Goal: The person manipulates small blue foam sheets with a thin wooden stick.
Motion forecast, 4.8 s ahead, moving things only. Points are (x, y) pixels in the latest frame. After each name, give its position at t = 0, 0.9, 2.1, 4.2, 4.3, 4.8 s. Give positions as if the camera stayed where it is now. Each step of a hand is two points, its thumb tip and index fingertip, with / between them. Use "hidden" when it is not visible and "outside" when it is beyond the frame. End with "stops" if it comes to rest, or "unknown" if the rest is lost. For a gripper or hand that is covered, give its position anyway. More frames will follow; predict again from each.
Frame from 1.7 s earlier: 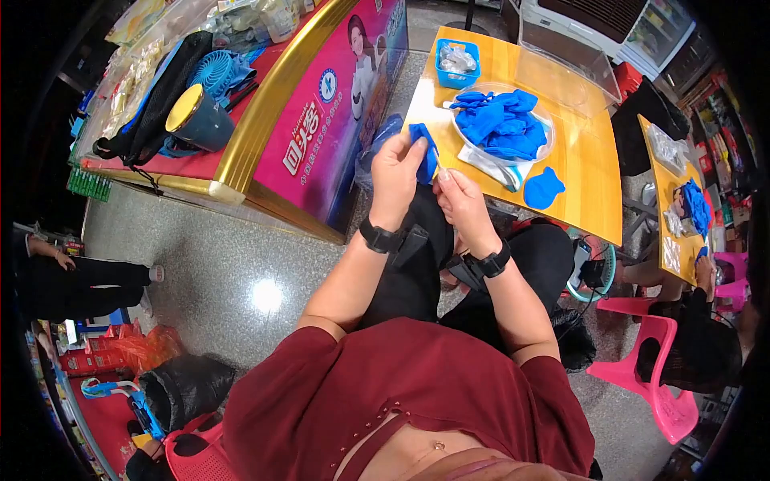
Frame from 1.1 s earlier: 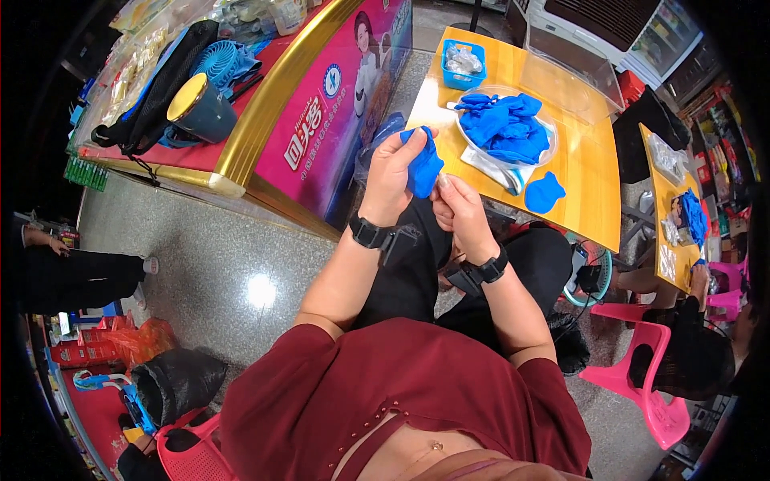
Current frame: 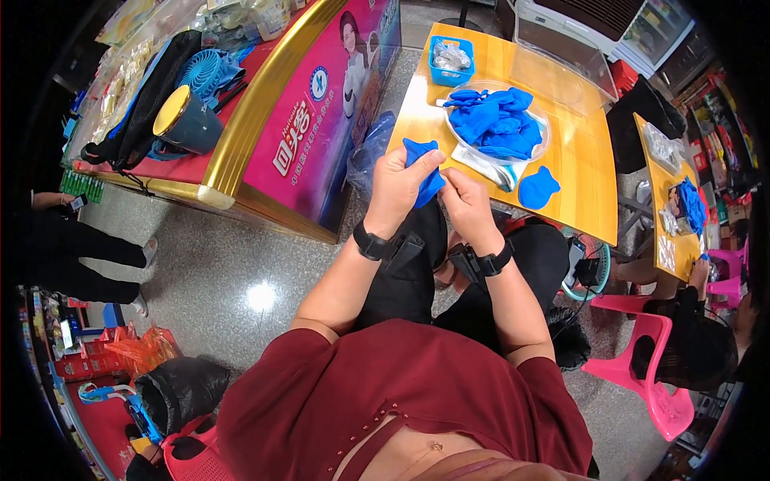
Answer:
thin wooden stick: hidden (618, 175) (491, 131) (484, 139) (477, 141) (469, 154)
blue fish-shaped piece: (538, 188) (538, 188) (446, 163) (443, 177) (438, 179) (428, 188)
left hand: (436, 153)/(438, 155) (530, 141)/(527, 131) (426, 134)/(432, 126) (433, 159)/(435, 135) (435, 160)/(442, 142) (446, 166)/(447, 150)
right hand: (438, 181)/(438, 183) (617, 177)/(600, 171) (462, 164)/(462, 141) (456, 161)/(453, 168) (452, 163)/(450, 170) (445, 168)/(447, 167)

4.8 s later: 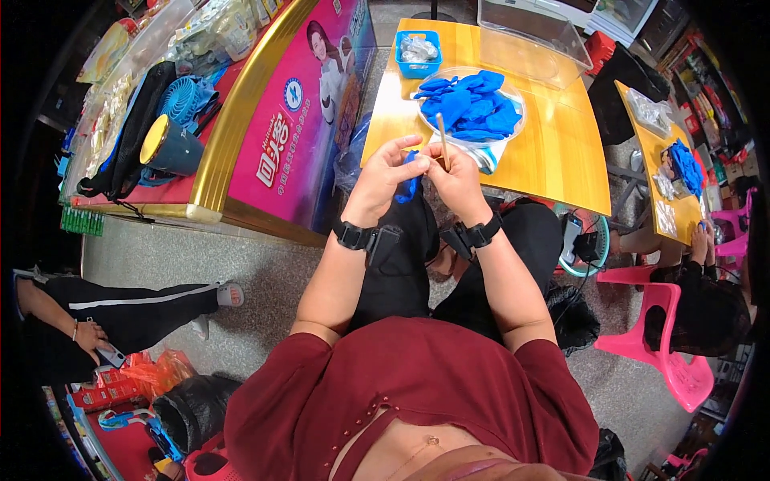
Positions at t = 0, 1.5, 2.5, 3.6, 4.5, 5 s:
thin wooden stick: (443, 141) (465, 117) (417, 154) (410, 153) (417, 157) (418, 158)
blue fish-shaped piece: (408, 180) (422, 158) (394, 143) (392, 147) (400, 141) (402, 140)
left hand: (420, 155)/(421, 140) (421, 152)/(419, 144) (398, 139)/(393, 138) (382, 131)/(388, 134) (395, 135)/(402, 141) (403, 142)/(408, 148)
right hand: (420, 158)/(423, 156) (440, 140)/(442, 144) (420, 159)/(421, 170) (412, 164)/(406, 179) (418, 161)/(414, 174) (420, 159)/(414, 177)

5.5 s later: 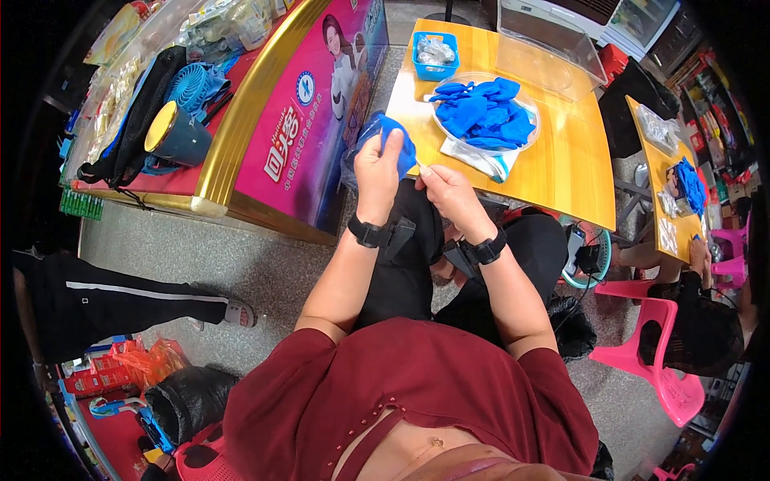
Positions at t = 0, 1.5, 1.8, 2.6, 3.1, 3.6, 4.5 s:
thin wooden stick: (420, 166) (416, 172) (422, 169) (420, 163) (427, 167) (446, 128) (447, 148)
blue fish-shaped piece: (399, 144) (402, 153) (409, 153) (402, 161) (413, 163) (429, 185) (421, 167)
left hand: (396, 132)/(403, 147) (389, 127)/(399, 130) (402, 140)/(409, 153) (403, 136)/(408, 141) (415, 142)/(418, 154) (434, 150)/(437, 143) (420, 141)/(426, 142)
right hand: (426, 169)/(421, 188) (425, 170)/(420, 188) (426, 169)/(419, 188) (424, 170)/(423, 178) (423, 172)/(423, 172) (443, 152)/(437, 158) (434, 164)/(433, 173)

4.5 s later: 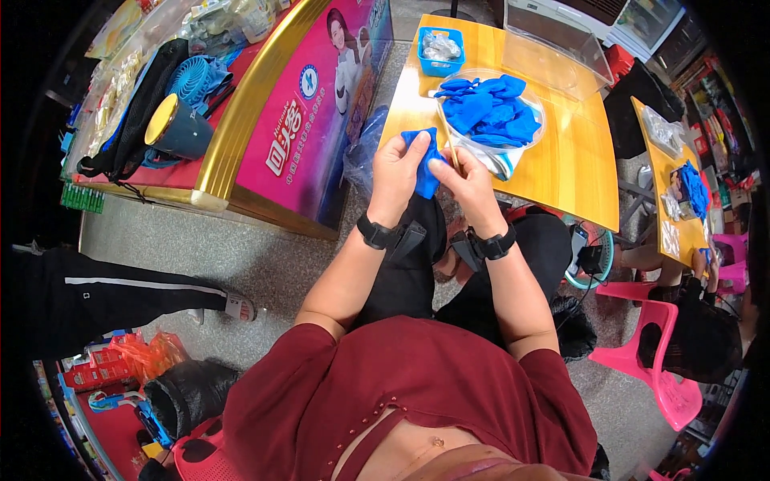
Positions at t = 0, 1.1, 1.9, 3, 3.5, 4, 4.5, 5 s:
thin wooden stick: (451, 144) (445, 142) (471, 131) (612, 139) (558, 126) (533, 131) (573, 139) (659, 198)
blue fish-shaped piece: (425, 162) (417, 153) (428, 149) (577, 119) (528, 120) hidden hidden hidden
clear bowl of blue pieces: (491, 111) (491, 111) (491, 111) (491, 111) (493, 115) (489, 113) (523, 112) (631, 151)
left hand: (424, 137)/(430, 138) (403, 130)/(407, 134) (424, 138)/(420, 132) (477, 134)/(490, 107) (464, 75)/(473, 69) (474, 93)/(473, 71) (378, 151)/(378, 146) (393, 169)/(387, 154)
right hand: (438, 159)/(437, 169) (433, 162)/(433, 166) (452, 150)/(450, 156) (599, 134)/(593, 135) (545, 120)/(540, 125) (520, 134)/(524, 128) (559, 151)/(559, 141) (645, 200)/(646, 199)

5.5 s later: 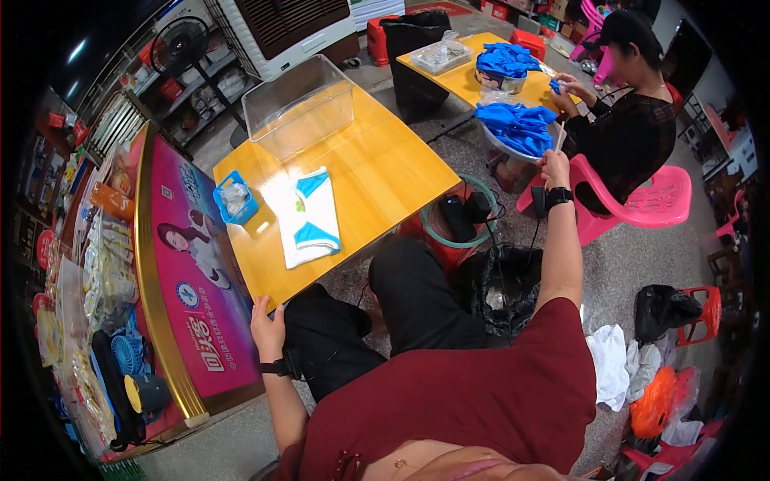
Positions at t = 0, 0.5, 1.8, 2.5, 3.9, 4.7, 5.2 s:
thin wooden stick: (558, 143) (552, 135) (449, 181) (389, 237) (428, 226) (405, 231) (367, 245)
clear bowl of blue pieces: (519, 129) (521, 121) (512, 108) stops
stack of flat blue pieces: hidden hidden hidden hidden (284, 266) (222, 283) (299, 240)
left hand: (279, 308)/(267, 298) (272, 312)/(262, 306) (272, 312)/(265, 305) (289, 319)/(292, 318) (291, 282)/(291, 279) (219, 288)/(225, 285) (292, 221)/(289, 220)
right hand: (545, 153)/(546, 153) (539, 142)/(535, 147) (443, 194)/(440, 195) (398, 254)/(397, 241) (422, 240)/(425, 239) (405, 245)/(405, 243) (376, 259)/(380, 254)

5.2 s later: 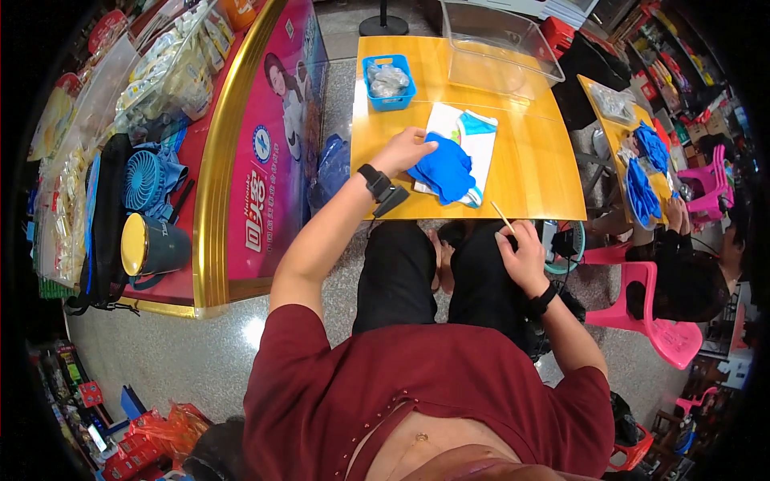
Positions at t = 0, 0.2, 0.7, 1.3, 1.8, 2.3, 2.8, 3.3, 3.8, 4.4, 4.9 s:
thin wooden stick: (503, 218) (486, 188) (451, 147) (607, 126) (617, 227) (463, 322) (451, 329) (489, 302) (507, 245) (518, 255) (537, 238)
blue fish-shaped piece: hidden hidden hidden (583, 130) (582, 228) (509, 298) (435, 337) (449, 326) (481, 265) (476, 289) (485, 279)
left hand: (436, 143)/(424, 137) (405, 142)/(393, 132) (355, 197)/(359, 193) (384, 22)/(389, 24) (575, 270)/(577, 255) (486, 318)/(488, 282) (459, 304)/(463, 291) (452, 293)/(456, 283) (479, 246)/(478, 235) (462, 285)/(464, 260) outside/(604, 472)
right hand: (503, 235)/(508, 233) (490, 203)/(494, 200) (447, 164)/(458, 165) (588, 142)/(583, 147) (591, 246)/(584, 229) (468, 322)/(472, 315) (454, 340)/(461, 308) (474, 318)/(477, 290) (490, 269)/(486, 248) (494, 276)/(486, 270) (506, 263)/(501, 263)

